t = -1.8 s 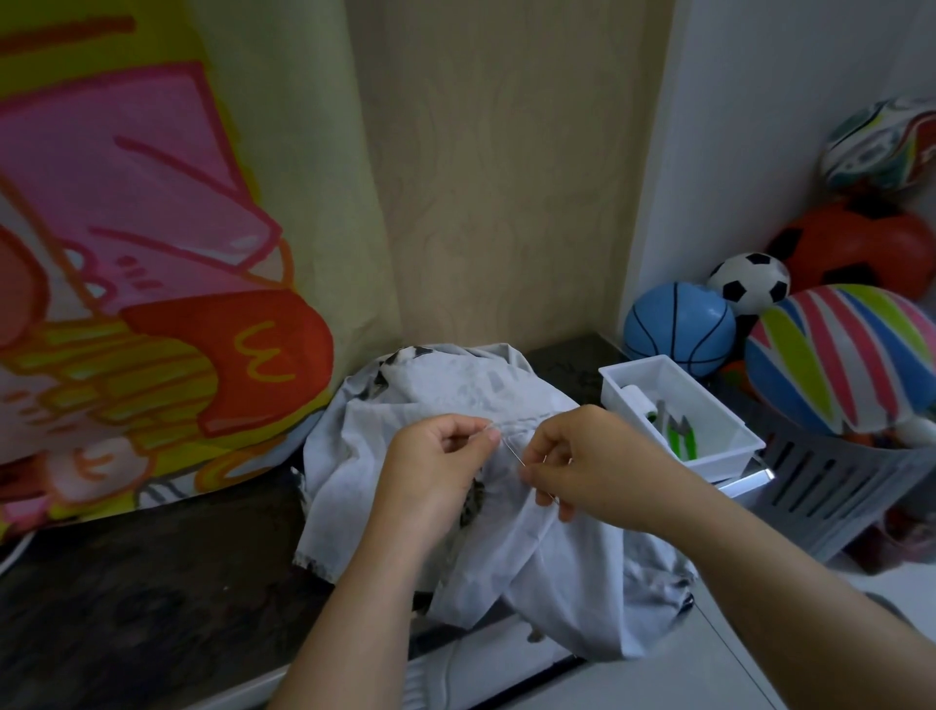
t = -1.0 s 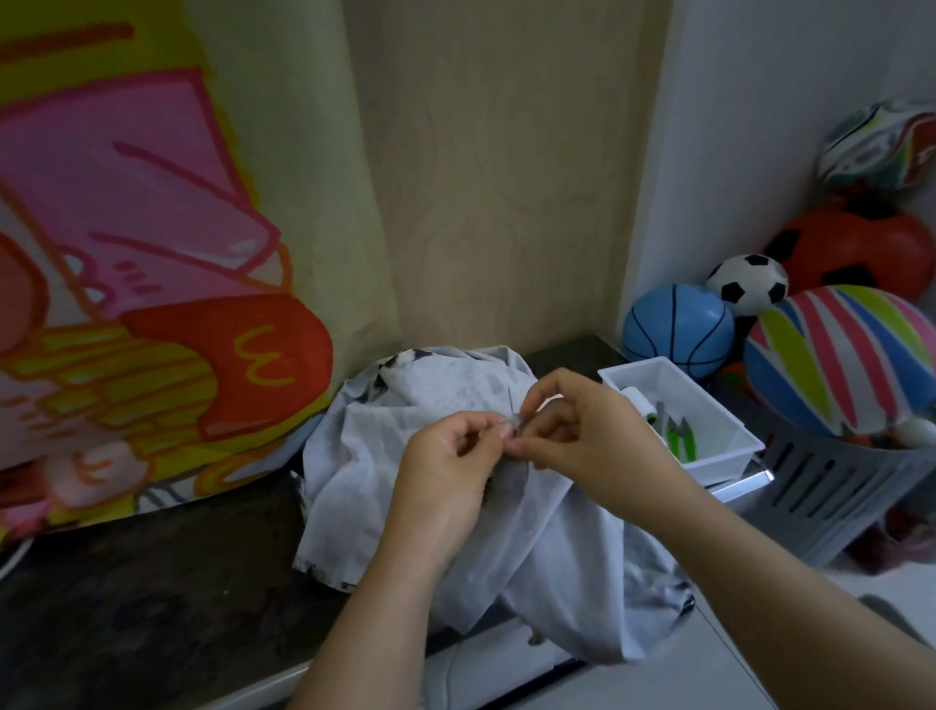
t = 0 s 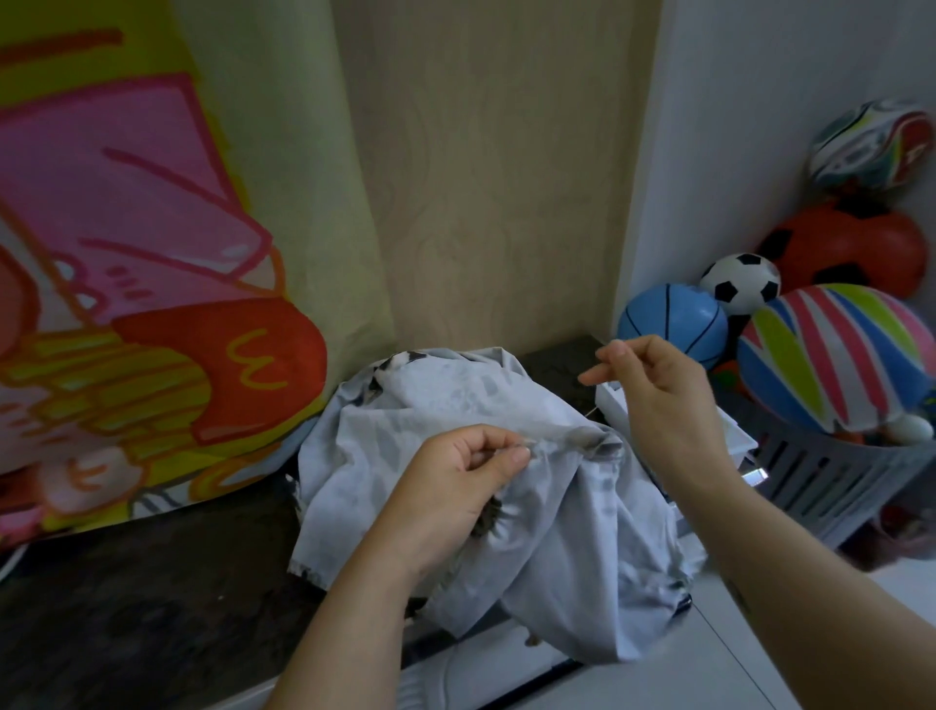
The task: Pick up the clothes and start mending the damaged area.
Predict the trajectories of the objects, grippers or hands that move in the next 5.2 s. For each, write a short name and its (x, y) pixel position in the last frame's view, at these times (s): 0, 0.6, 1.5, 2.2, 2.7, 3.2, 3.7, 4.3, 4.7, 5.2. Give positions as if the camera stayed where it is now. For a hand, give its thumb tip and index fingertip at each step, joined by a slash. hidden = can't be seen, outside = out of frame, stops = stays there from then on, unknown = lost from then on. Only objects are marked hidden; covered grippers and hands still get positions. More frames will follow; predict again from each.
sewing needle with white thread: (617, 340) (520, 399) (535, 436) (517, 429) (520, 412) (589, 323) (553, 418) (505, 453) stops
left hand: (528, 448)/(537, 449) (516, 454)/(519, 443) (513, 450)/(516, 445) (518, 446)/(528, 441) (502, 435)/(512, 435) (466, 441)/(472, 460) (488, 430)/(490, 427) (488, 429)/(489, 421) (488, 430)/(491, 420) (495, 432)/(502, 429)
right hand: (615, 334)/(598, 350) (525, 408)/(523, 423) (555, 434)/(522, 434) (538, 440)/(504, 431) (519, 392)/(520, 400) (584, 302)/(586, 307) (550, 426)/(550, 434) (510, 457)/(511, 474) stops

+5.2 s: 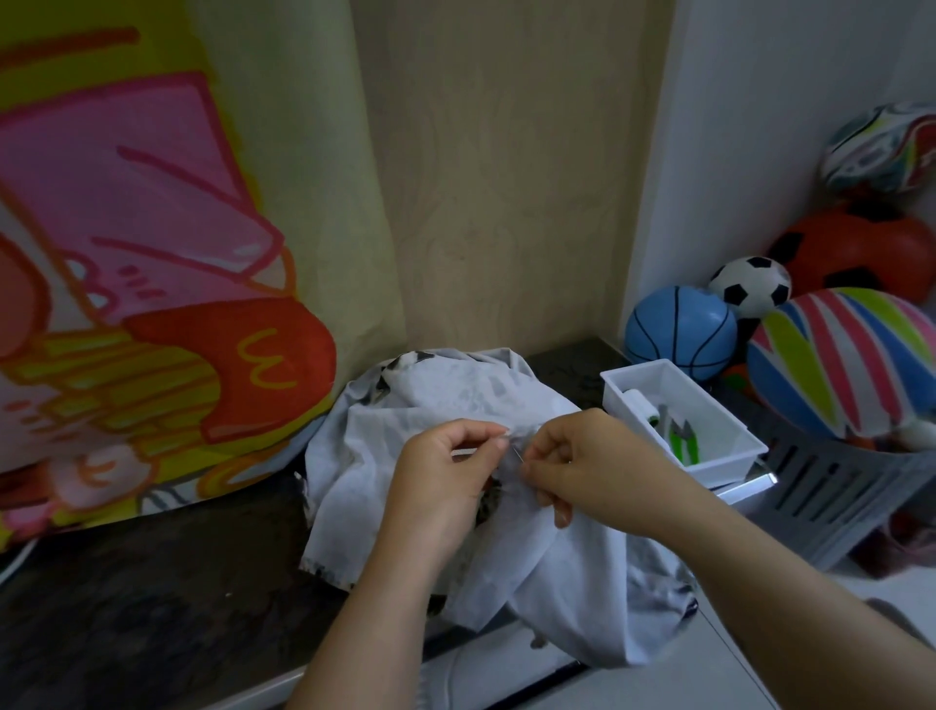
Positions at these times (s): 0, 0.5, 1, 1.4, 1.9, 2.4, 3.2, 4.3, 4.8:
sewing needle with white thread: (516, 452) (493, 444) (535, 401) (636, 344) (623, 338) (551, 411) (540, 432) (541, 437) (520, 417)
left hand: (504, 433)/(512, 431) (486, 419)/(490, 411) (521, 423)/(534, 421) (531, 433)/(543, 432) (532, 439)/(543, 436) (528, 439)/(530, 438) (538, 461)/(546, 456) (528, 454)/(537, 448) (520, 432)/(531, 436)
right hand: (525, 460)/(524, 480) (498, 471)/(491, 458) (534, 398)/(532, 431) (618, 347)/(605, 352) (625, 333)/(607, 347) (545, 439)/(553, 435) (562, 434)/(538, 432) (561, 437)/(531, 443) (518, 422)/(511, 423)

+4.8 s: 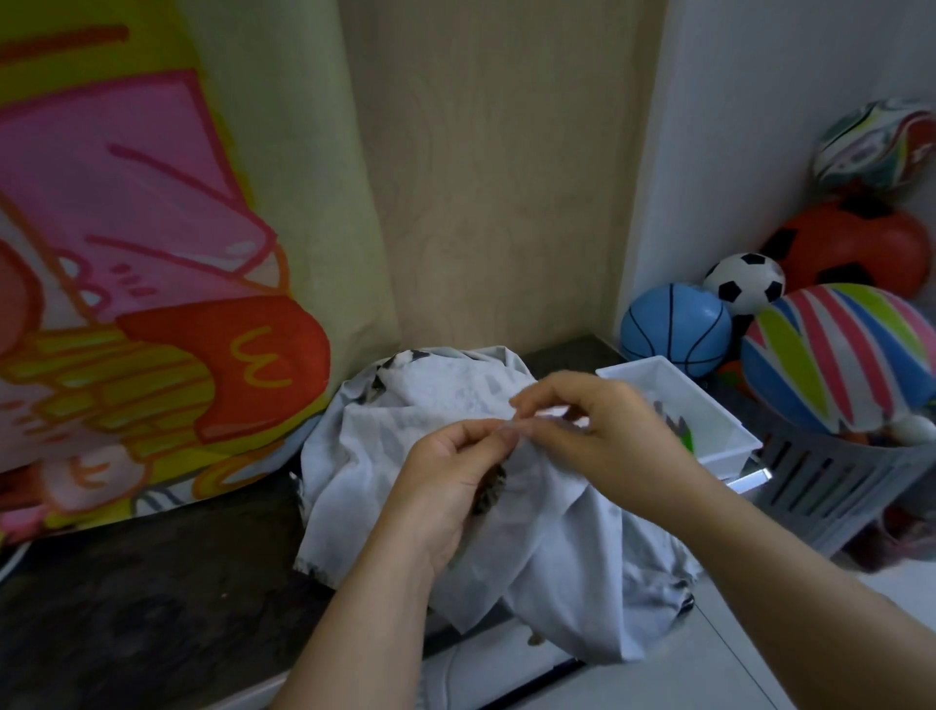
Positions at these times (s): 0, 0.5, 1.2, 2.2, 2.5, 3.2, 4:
sewing needle with white thread: (515, 414) (581, 313) (554, 401) (541, 405) (504, 441) (521, 428) (552, 400)
left hand: (515, 429)/(526, 433) (471, 432)/(475, 436) (498, 429)/(498, 425) (486, 418)/(491, 419) (484, 419)/(489, 416) (522, 423)/(528, 428) (534, 433)/(544, 434)
right hand: (513, 419)/(506, 420) (578, 302)/(569, 296) (551, 424)/(550, 429) (539, 405)/(539, 413) (512, 450)/(513, 468) (517, 432)/(514, 438) (554, 385)/(535, 423)

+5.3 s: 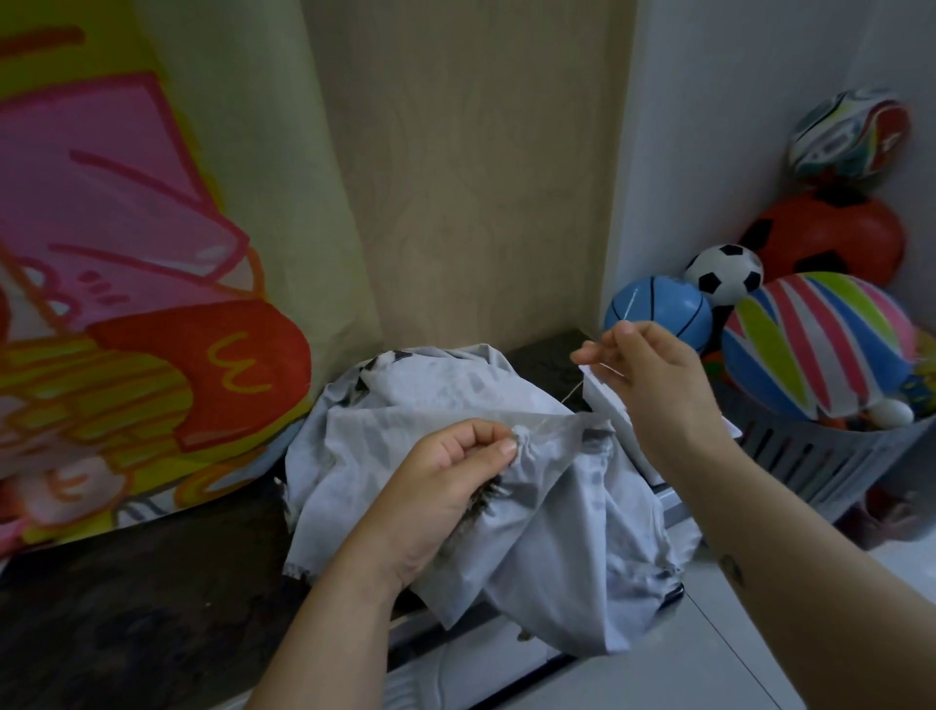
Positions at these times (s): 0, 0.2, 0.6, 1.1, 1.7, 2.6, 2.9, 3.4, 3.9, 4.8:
sewing needle with white thread: (629, 307) (591, 303) (522, 390) (510, 408) (531, 428) (529, 431) (524, 435) (513, 418) (513, 412) (487, 381)
left hand: (520, 445)/(533, 449) (514, 444)/(526, 447) (482, 420)/(495, 426) (512, 455)/(518, 450) (522, 458)/(525, 451) (525, 462)/(531, 468) (521, 461)/(535, 469) (501, 433)/(518, 434) (501, 422)/(518, 429) (463, 418)/(485, 430)
right hand: (623, 321)/(599, 340) (581, 329)/(563, 349) (529, 402)/(526, 410) (532, 421)/(513, 419) (540, 417)/(528, 414) (533, 411)/(519, 416) (526, 420)/(514, 421) (530, 419)/(504, 417) (523, 411)/(502, 386) (497, 365)/(493, 375)

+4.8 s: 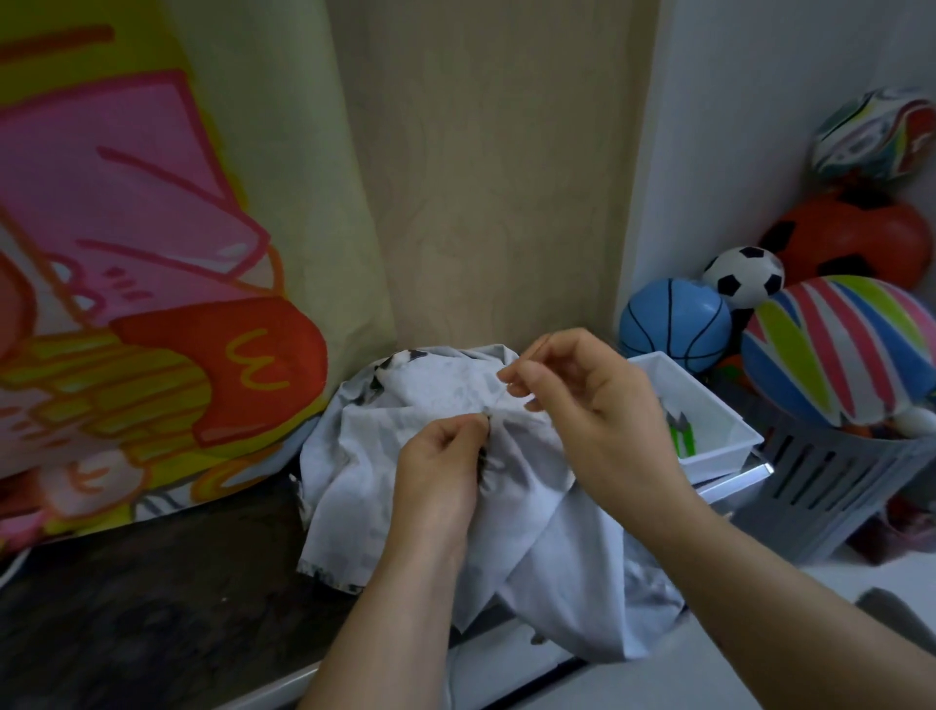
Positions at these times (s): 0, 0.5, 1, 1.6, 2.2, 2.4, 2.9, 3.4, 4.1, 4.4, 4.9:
sewing needle with white thread: (509, 382) (462, 438) (518, 368) (569, 350) (489, 434) (493, 433) (502, 427) (519, 412) (515, 406) stops
right hand: (519, 366)/(515, 376) (454, 435)/(432, 437) (503, 406)/(501, 413) (558, 380)/(552, 389) (501, 437)/(496, 454) (504, 437)/(499, 452) (513, 431)/(507, 447) (524, 409)/(529, 421) (528, 409)/(532, 406) stops

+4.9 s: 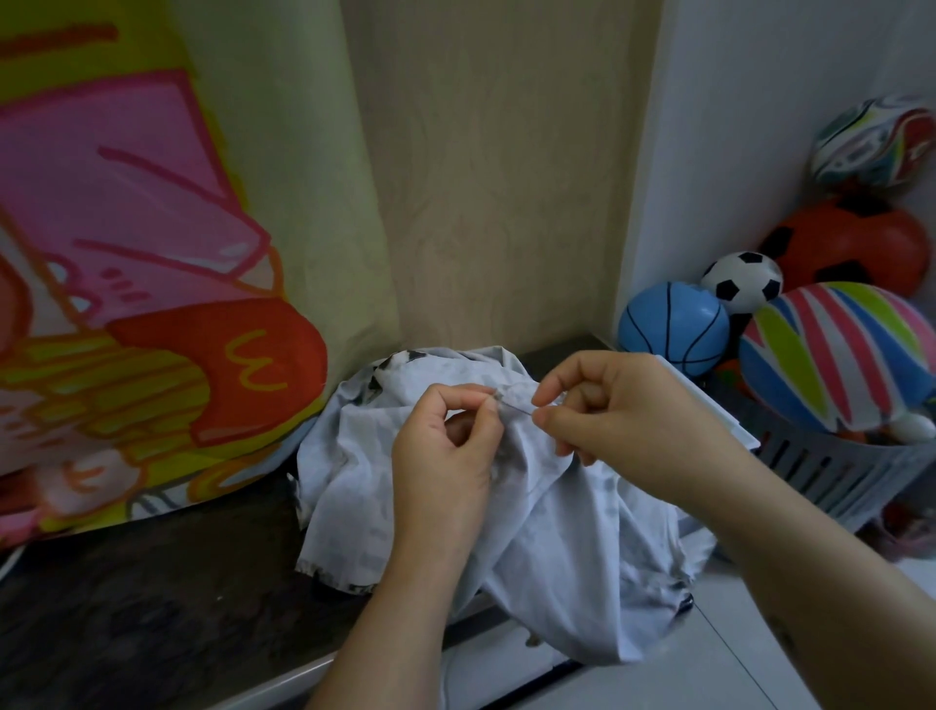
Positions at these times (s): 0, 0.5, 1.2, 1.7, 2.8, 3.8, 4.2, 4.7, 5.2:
sewing needle with white thread: (515, 407) (513, 410) (518, 407) (512, 405) (550, 379) (529, 461) (531, 465) (530, 466) (510, 475)
left hand: (493, 399)/(500, 401) (489, 400)/(495, 403) (510, 404)/(514, 409) (502, 401)/(509, 406) (517, 426)/(536, 432) (529, 461)/(535, 467) (531, 464)/(539, 469) (536, 460)/(538, 469) (524, 455)/(532, 460)
right hand: (529, 411)/(532, 410) (527, 414)/(529, 413) (523, 408)/(525, 407) (521, 407)/(526, 400) (566, 381)/(542, 373) (547, 453)/(530, 468) (547, 467)/(530, 479) (542, 472)/(528, 484) (523, 470)/(519, 473)

